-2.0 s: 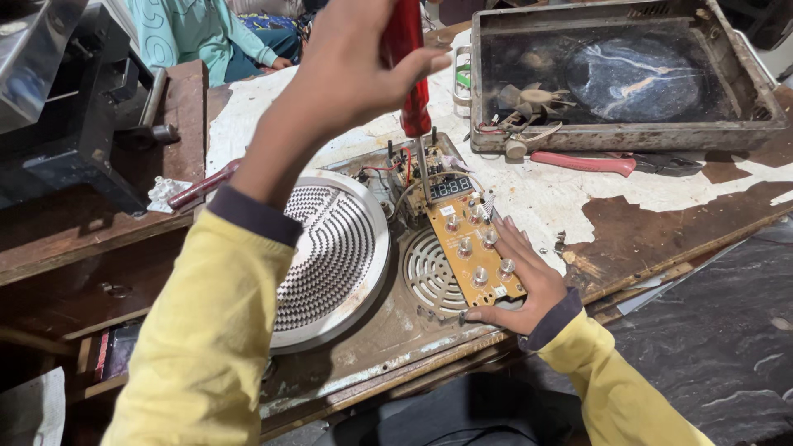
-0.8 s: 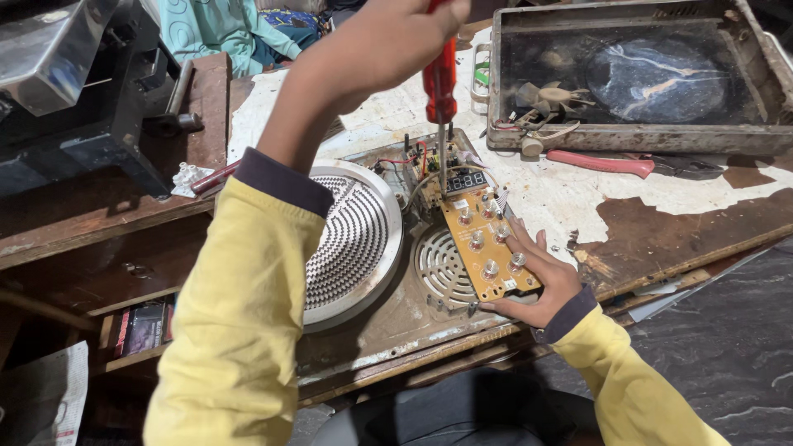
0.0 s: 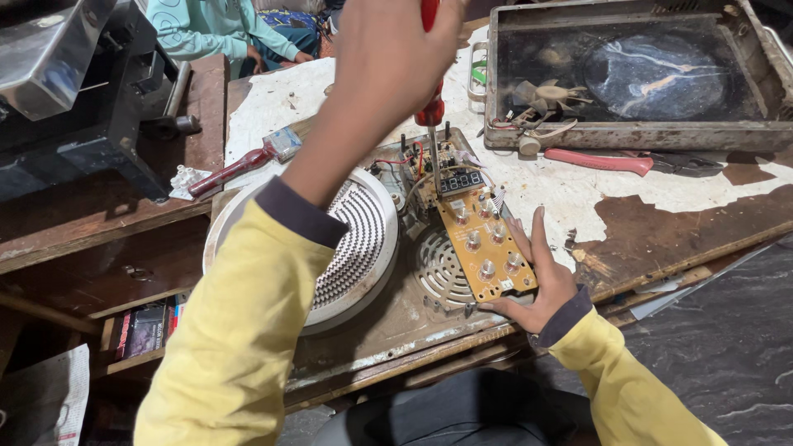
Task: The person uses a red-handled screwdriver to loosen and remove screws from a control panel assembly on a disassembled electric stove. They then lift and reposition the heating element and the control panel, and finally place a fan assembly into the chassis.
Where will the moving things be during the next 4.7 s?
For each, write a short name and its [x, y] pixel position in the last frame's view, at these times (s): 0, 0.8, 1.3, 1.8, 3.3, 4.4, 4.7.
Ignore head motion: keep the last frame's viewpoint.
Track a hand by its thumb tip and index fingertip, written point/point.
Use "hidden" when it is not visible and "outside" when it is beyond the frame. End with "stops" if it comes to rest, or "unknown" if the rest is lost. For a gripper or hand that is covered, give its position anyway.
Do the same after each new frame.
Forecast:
red-handled screwdriver: [430, 109] [425, 95] [412, 96] [419, 90] [423, 95] [523, 122] [510, 116]
yellow and green control circuit board: [483, 237] [484, 237] [483, 239] [483, 239] [485, 238] [482, 253] [477, 249]
left hand: [465, 6]/[436, 8] [455, 7]/outside [441, 18]/[399, 16] [444, 5]/[415, 1] [449, 17]/outside [508, 57]/[473, 61] [490, 52]/[455, 56]
right hand: [486, 303]/[546, 206] [487, 304]/[515, 219] [488, 307]/[515, 222] [490, 309]/[512, 224] [492, 307]/[511, 232] [488, 321]/[503, 245] [506, 323]/[502, 247]

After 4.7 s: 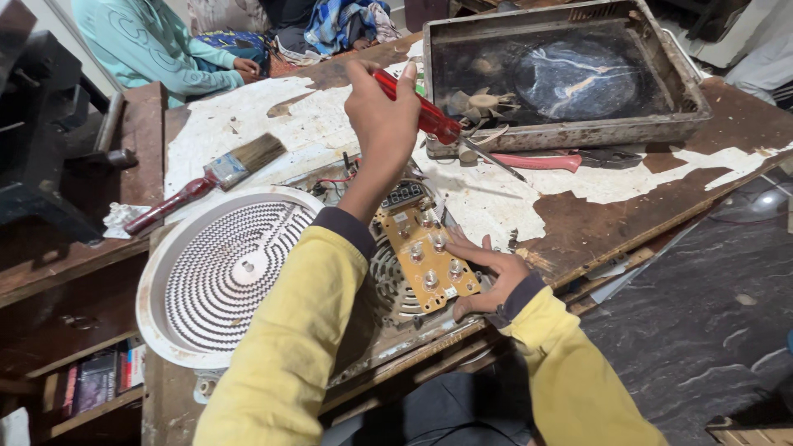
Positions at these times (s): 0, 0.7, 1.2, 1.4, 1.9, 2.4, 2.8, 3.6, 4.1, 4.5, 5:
red-handled screwdriver: [439, 124] [463, 146] [465, 135] [449, 116] [418, 127] [389, 218] [389, 229] [388, 215] [380, 216] [410, 214] [489, 178]
left hand: [412, 67]/[382, 72] [446, 91]/[409, 90] [446, 80]/[409, 81] [429, 52]/[382, 41] [405, 45]/[339, 5] [389, 139]/[347, 120] [386, 153]/[344, 139] [375, 146]/[336, 130] [365, 146]/[321, 112] [406, 158]/[395, 120] [525, 189]/[546, 131]
right hand: [458, 316]/[448, 245] [543, 230]/[546, 202] [546, 220]/[543, 221] [540, 201]/[544, 201] [565, 200]/[558, 201] [535, 252]/[583, 228] [471, 317]/[497, 261] [470, 310]/[505, 248] [463, 304]/[485, 282] [471, 298]/[473, 290] [481, 308]/[477, 299]

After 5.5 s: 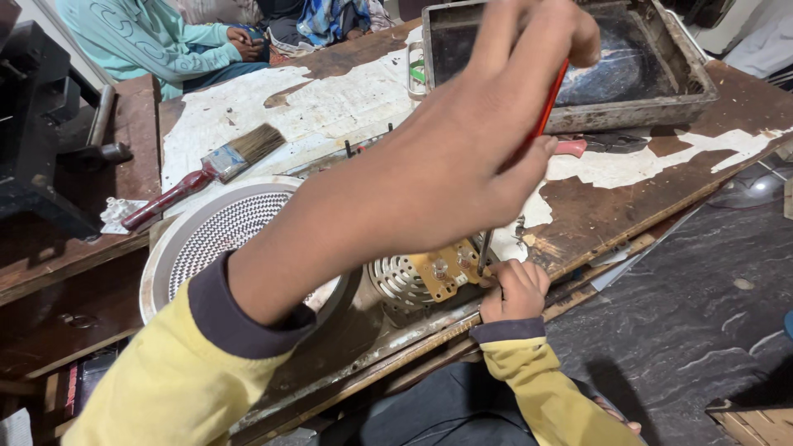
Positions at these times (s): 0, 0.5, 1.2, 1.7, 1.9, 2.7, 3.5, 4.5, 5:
red-handled screwdriver: [540, 121] [504, 116] [477, 162] [472, 165] [476, 169] [486, 195] [475, 186] [502, 94] [492, 86]
yellow and green control circuit board: [446, 263] [436, 242] [430, 235] [429, 235] [433, 238] [436, 246] [437, 246] [446, 264] [450, 267]
left hand: [560, 135]/[593, 47] [531, 118]/[538, 28] [514, 123]/[505, 46] [519, 101]/[482, 38] [535, 76]/[480, 62] [516, 129]/[503, 36] [497, 104]/[487, 22] [516, 116]/[508, 24] [506, 103]/[480, 32]

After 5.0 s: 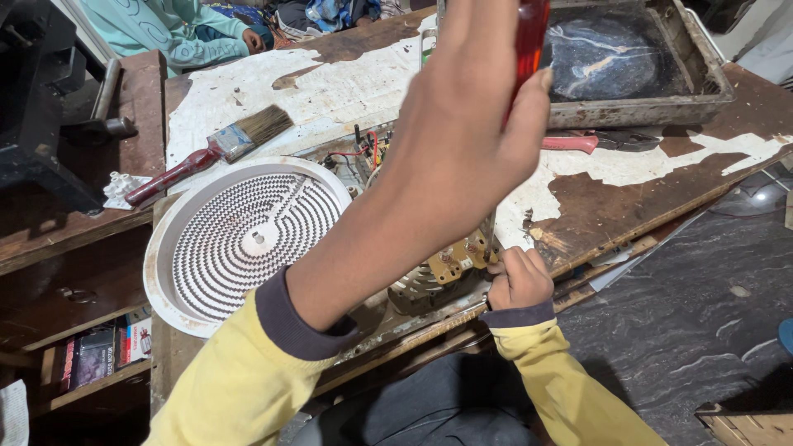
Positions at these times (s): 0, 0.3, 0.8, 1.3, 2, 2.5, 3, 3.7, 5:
red-handled screwdriver: [527, 59] [504, 62] [483, 194] [487, 195] [513, 225] [523, 216] outside hidden [404, 104]
yellow and green control circuit board: [458, 253] [454, 244] [457, 239] [457, 235] [447, 226] stops
cooling fan with bracket: hidden hidden [521, 80] [521, 80] hidden hidden hidden [500, 77] [501, 73]
left hand: [539, 78]/[521, 0] [536, 58]/outside [496, 28]/[483, 12] outside/[479, 19] [553, 14]/[540, 5] [566, 4]/outside outside [458, 118]/[486, 94] [463, 72]/[475, 59]
right hand: [509, 273]/[501, 268] [508, 270]/[499, 264] [504, 263]/[502, 262] [493, 250]/[502, 269] [503, 256]/[513, 238] [533, 237]/[527, 237] [581, 212]/[582, 212] [555, 215]/[557, 202] [553, 211]/[562, 198]

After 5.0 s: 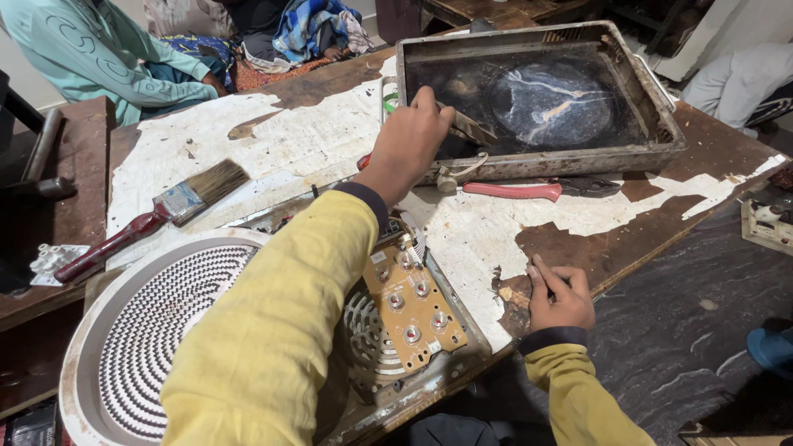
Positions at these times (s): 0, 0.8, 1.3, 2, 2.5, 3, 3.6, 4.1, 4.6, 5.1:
red-handled screwdriver: [365, 162] [337, 109] hidden hidden [91, 305] [226, 258] [459, 229] [253, 335] [222, 363] [382, 179]
yellow and green control circuit board: [410, 297] [410, 297] [410, 297] [410, 297] [410, 297] [410, 297] [410, 297] [397, 288] [400, 301] [427, 213]
cooling fan with bracket: [466, 128] [458, 97] [352, 121] [387, 261] [407, 338] [428, 372] [463, 380] [461, 354] [481, 334] [457, 337]
left hand: [426, 128]/[438, 115] [414, 64]/[431, 43] [270, 93]/[282, 82] [345, 153]/[351, 145] [405, 246]/[415, 233] [428, 313]/[439, 300] [452, 295]/[449, 283] [376, 328]/[374, 303] [348, 315]/[384, 298] [386, 232]/[395, 200]
right hand: [529, 270]/[538, 256] [537, 263]/[544, 252] [557, 267]/[558, 254] [556, 275]/[548, 268] [450, 333]/[446, 308] [504, 314]/[450, 314] [468, 351]/[454, 349] [481, 326]/[460, 321] [498, 304]/[479, 304] [477, 309]/[461, 312]

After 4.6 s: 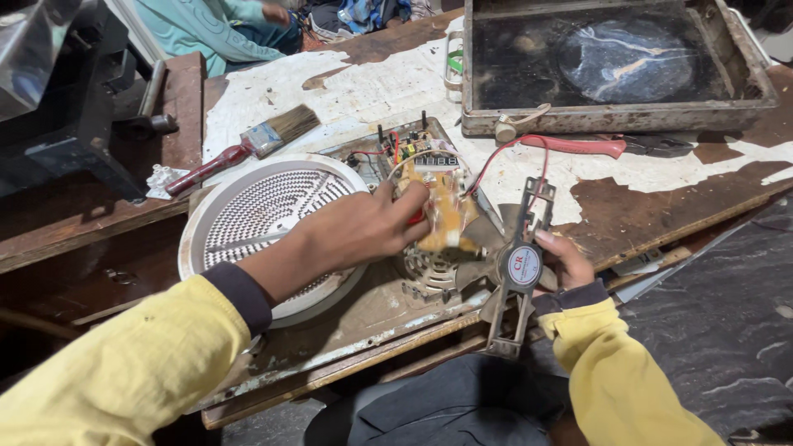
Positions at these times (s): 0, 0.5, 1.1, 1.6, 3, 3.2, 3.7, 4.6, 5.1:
red-handled screwdriver: [275, 237] [437, 74] [414, 190] hidden hidden hidden [394, 124] [335, 164] [335, 164]
yellow and green control circuit board: [444, 208] [478, 117] [449, 99] [454, 107] [440, 105] [440, 108] [434, 105] stops
cooling fan with bracket: [522, 265] [497, 266] [467, 271] [466, 265] [480, 260] stops
left hand: [391, 215]/[428, 201] [436, 131]/[449, 99] [429, 87]/[417, 62] [447, 123]/[444, 114] [382, 163]/[421, 132] [386, 163]/[426, 126] [414, 161]/[418, 105] [420, 172]/[455, 117] [479, 350]/[481, 275]
right hand: [544, 235]/[523, 236] [521, 236]/[504, 242] [484, 244]/[471, 250] [484, 238]/[476, 255] [510, 235]/[495, 241] [511, 234]/[496, 240] [515, 237]/[499, 240] [506, 232]/[489, 243] [512, 231]/[495, 245]

